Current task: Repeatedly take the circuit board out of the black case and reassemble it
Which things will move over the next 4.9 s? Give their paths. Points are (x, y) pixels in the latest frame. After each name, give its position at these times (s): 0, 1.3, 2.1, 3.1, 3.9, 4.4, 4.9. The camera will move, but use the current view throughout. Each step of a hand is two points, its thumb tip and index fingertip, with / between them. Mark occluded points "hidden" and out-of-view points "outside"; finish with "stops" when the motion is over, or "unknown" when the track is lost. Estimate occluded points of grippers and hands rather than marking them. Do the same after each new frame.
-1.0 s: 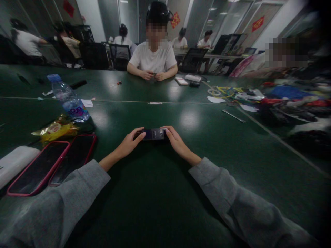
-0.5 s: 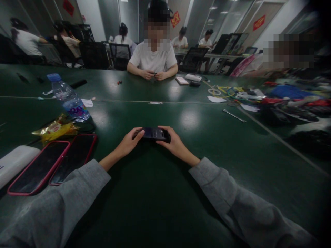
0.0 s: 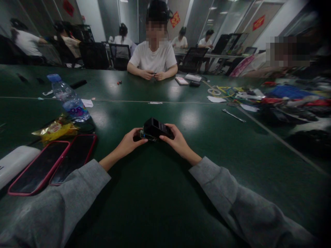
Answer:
black plastic case: (158, 129) (169, 123) (156, 132) (154, 136) (154, 140) (155, 139) (154, 138)
right hand: (161, 137)/(163, 126) (170, 128)/(176, 121) (159, 139)/(161, 125) (156, 144)/(158, 131) (156, 150)/(155, 134) (159, 144)/(157, 133) (160, 139)/(159, 131)

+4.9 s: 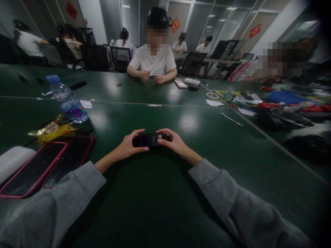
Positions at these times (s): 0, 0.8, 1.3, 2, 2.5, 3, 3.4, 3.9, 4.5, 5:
black plastic case: (153, 140) (154, 137) (154, 137) (163, 126) (170, 123) (156, 131) (156, 133) (153, 138) stops
right hand: (158, 141)/(158, 133) (157, 143)/(158, 130) (156, 145)/(156, 130) (164, 133)/(167, 124) (168, 130)/(176, 123) (160, 139)/(163, 127) (159, 141)/(160, 127) (156, 146)/(156, 133) (158, 141)/(157, 130) (158, 146)/(159, 131)

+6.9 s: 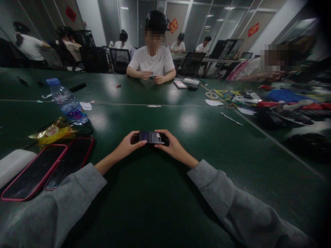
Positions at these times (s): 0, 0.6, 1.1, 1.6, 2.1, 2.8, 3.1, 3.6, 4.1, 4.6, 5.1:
left hand: (144, 142)/(143, 133) (145, 142)/(143, 133) (145, 146)/(143, 134) (144, 146)/(143, 135) (146, 148)/(144, 134) (145, 145)/(145, 134) (146, 149)/(146, 134) (146, 150)/(146, 134) (145, 142)/(144, 132) stops

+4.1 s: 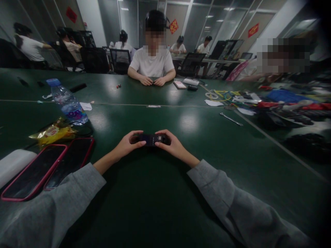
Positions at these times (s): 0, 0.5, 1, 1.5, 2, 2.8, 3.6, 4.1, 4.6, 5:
black plastic case: (153, 140) (153, 139) (153, 139) (153, 137) (159, 129) (172, 123) (168, 125) (156, 131) (153, 136) (153, 138)
left hand: (145, 143)/(143, 132) (144, 138)/(143, 132) (145, 140)/(144, 133) (145, 145)/(144, 136) (144, 144)/(143, 136) (144, 144)/(143, 135) (144, 145)/(143, 136) (144, 145)/(142, 135) (144, 144)/(142, 135) (143, 150)/(144, 131)
right hand: (157, 144)/(156, 134) (155, 147)/(155, 132) (156, 146)/(154, 133) (157, 144)/(157, 131) (162, 137)/(165, 127) (174, 127)/(176, 125) (170, 129)/(173, 124) (161, 139)/(163, 127) (158, 143)/(159, 130) (156, 146)/(157, 133)

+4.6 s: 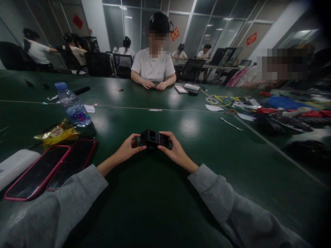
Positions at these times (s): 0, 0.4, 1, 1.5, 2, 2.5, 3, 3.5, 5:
left hand: (146, 148)/(143, 138) (145, 153)/(146, 134) (147, 152)/(148, 134) (145, 146)/(145, 134) (144, 142)/(145, 136) stops

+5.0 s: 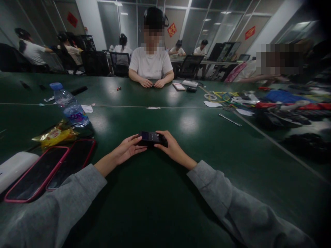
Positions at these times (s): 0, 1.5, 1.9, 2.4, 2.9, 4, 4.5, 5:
black plastic case: (154, 139) (163, 127) (169, 124) (164, 126) (157, 130) (153, 139) stops
right hand: (156, 146)/(156, 132) (166, 133)/(168, 126) (171, 129)/(173, 124) (168, 131)/(170, 125) (162, 137)/(164, 127) (156, 147)/(157, 134) stops

